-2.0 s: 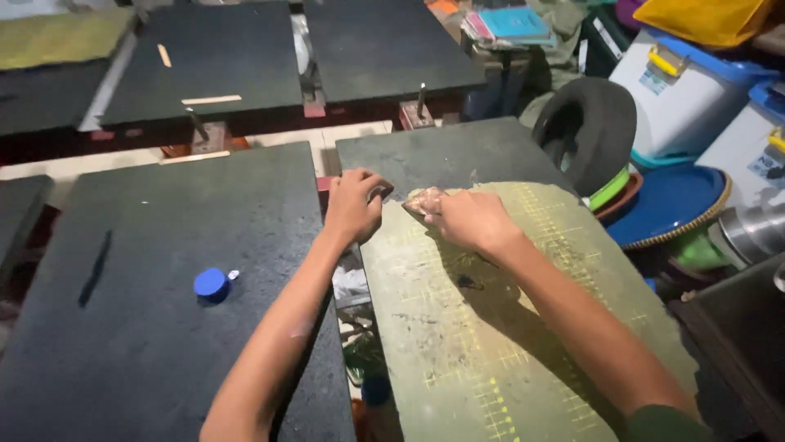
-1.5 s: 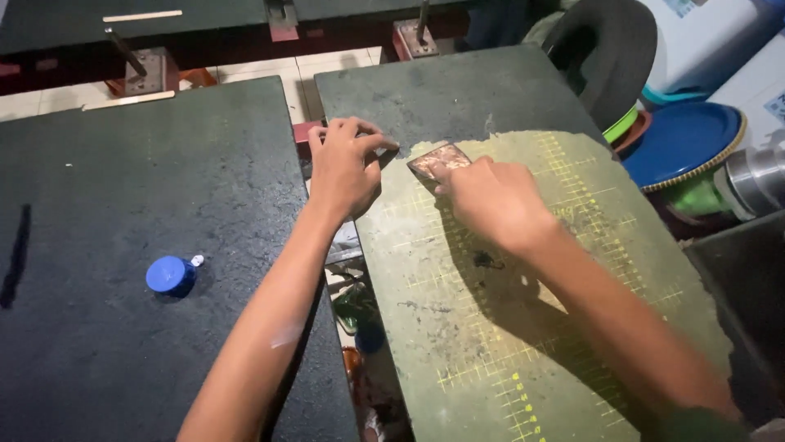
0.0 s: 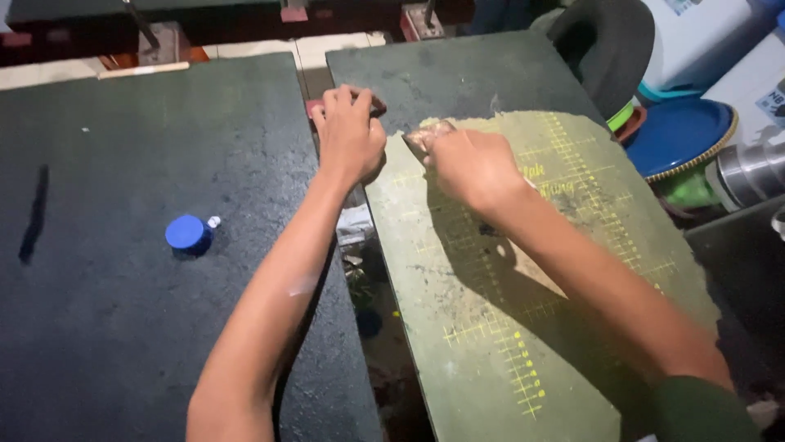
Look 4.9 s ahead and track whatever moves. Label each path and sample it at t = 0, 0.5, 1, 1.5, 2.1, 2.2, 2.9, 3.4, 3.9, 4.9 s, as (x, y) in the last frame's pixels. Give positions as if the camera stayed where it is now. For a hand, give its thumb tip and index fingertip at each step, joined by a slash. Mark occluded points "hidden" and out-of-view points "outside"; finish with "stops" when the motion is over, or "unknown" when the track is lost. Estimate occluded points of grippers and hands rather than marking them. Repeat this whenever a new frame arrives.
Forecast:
metal scraper with a whitish handle: (432, 142) (427, 147) (426, 147) (432, 151) (425, 144) (420, 151) (421, 146) (420, 146) (422, 145) (458, 154)
left hand: (369, 124)/(376, 112) (370, 122)/(369, 107) (373, 125)/(378, 114) (370, 124)/(378, 115) (369, 125)/(378, 116) (372, 132)/(386, 116) (373, 131)/(401, 115) stops
right hand: (437, 157)/(446, 166) (433, 165)/(441, 169) (435, 160)/(440, 164) (457, 164)/(427, 156) (442, 161)/(424, 161) (439, 164)/(429, 175) (432, 160)/(431, 167) (436, 165)/(432, 166) (428, 161)/(442, 166) (438, 166)/(429, 140)

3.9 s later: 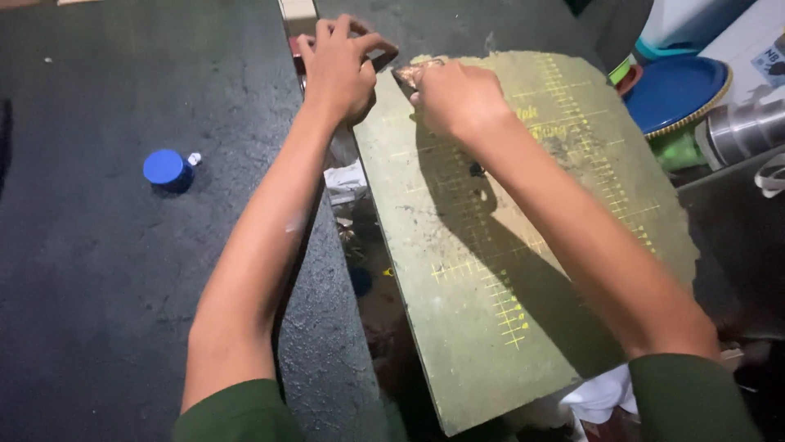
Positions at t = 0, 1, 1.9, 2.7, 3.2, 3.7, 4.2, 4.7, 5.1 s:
metal scraper with a whitish handle: (415, 80) (451, 90) (452, 89) (453, 89) (452, 102) (448, 100) (447, 94) (452, 104) (447, 93)
left hand: (359, 62)/(394, 54) (363, 60)/(390, 52) (363, 56)/(389, 50) (361, 54)/(368, 21) (362, 56)/(364, 25) stops
right hand: (420, 97)/(435, 104) (431, 104)/(422, 75) (441, 96)/(406, 71) (439, 96)/(416, 72) (420, 94)/(399, 72) (418, 94)/(399, 73) (424, 89)/(407, 75) (421, 99)/(411, 86) (414, 88)/(406, 76)

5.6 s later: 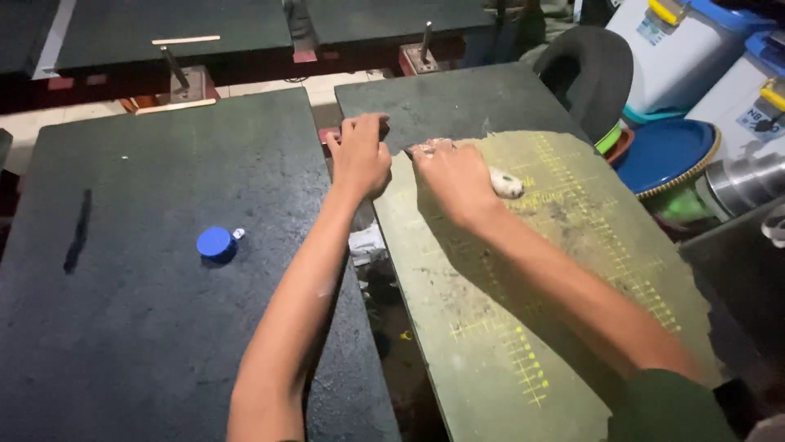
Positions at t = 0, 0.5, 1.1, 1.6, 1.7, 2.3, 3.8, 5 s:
metal scraper with a whitish handle: (456, 166) (468, 179) (460, 166) (463, 173) (465, 169) (577, 44) (664, 24) (647, 27)
left hand: (378, 146)/(386, 121) (377, 145)/(385, 123) (377, 146)/(387, 120) (378, 146)/(387, 122) (378, 147)/(388, 124) (409, 144)/(409, 148) (388, 137)/(406, 126) (400, 139)/(398, 144)
right hand: (435, 162)/(421, 157) (445, 177)/(420, 161) (446, 168)/(419, 156) (447, 181)/(421, 162) (448, 175)/(422, 162) (605, 78)/(563, 16) (688, 62)/(659, 6) (664, 70)/outside

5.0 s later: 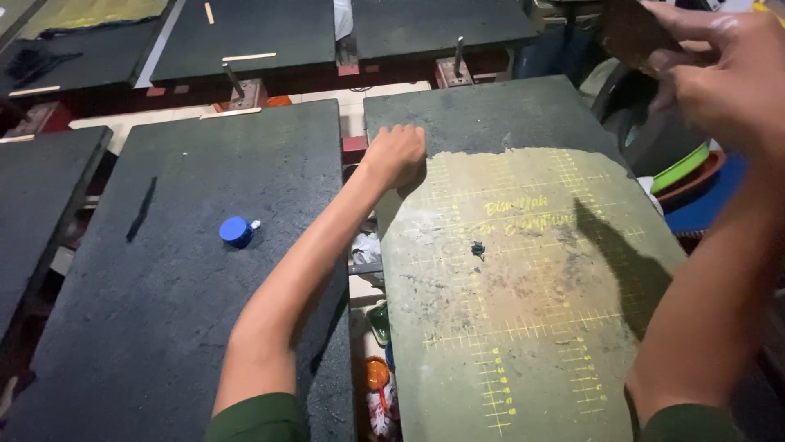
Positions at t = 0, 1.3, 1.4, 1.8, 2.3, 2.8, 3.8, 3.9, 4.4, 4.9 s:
metal scraper with a whitish handle: (640, 39) (630, 44) (634, 45) (642, 41) (634, 47) (631, 52) (542, 109) (481, 140) (389, 194) (385, 214)
left hand: (413, 147)/(412, 151) (414, 148)/(411, 150) (415, 151)/(412, 150) (411, 152)/(409, 143) (412, 160)/(410, 153) (420, 149)/(411, 144) (350, 114)/(343, 136) (349, 113)/(347, 127) (362, 117)/(362, 118) (364, 121)/(354, 128)
right hand: (661, 85)/(638, 4) (653, 72)/(630, 7) (659, 79)/(638, 10) (687, 79)/(634, 16) (669, 77)/(626, 20) (659, 75)/(630, 23) (539, 119)/(486, 95) (475, 149)/(432, 133) (403, 233)/(375, 208) (372, 223)/(369, 200)

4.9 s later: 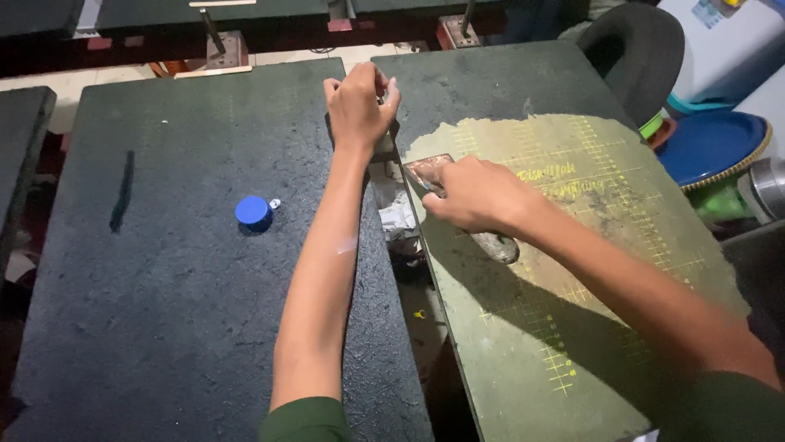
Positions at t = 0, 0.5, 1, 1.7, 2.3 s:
metal scraper with a whitish handle: (442, 184) (443, 194) (447, 202) (448, 199) (436, 187)
left hand: (390, 81)/(380, 89) (386, 75)/(381, 94) (383, 72)/(374, 80) (369, 99)/(383, 76) (370, 101)/(379, 85)
right hand: (434, 194)/(416, 169) (423, 182)/(445, 200) (423, 184)/(410, 172) (425, 180)/(409, 173) (428, 172)/(406, 157)

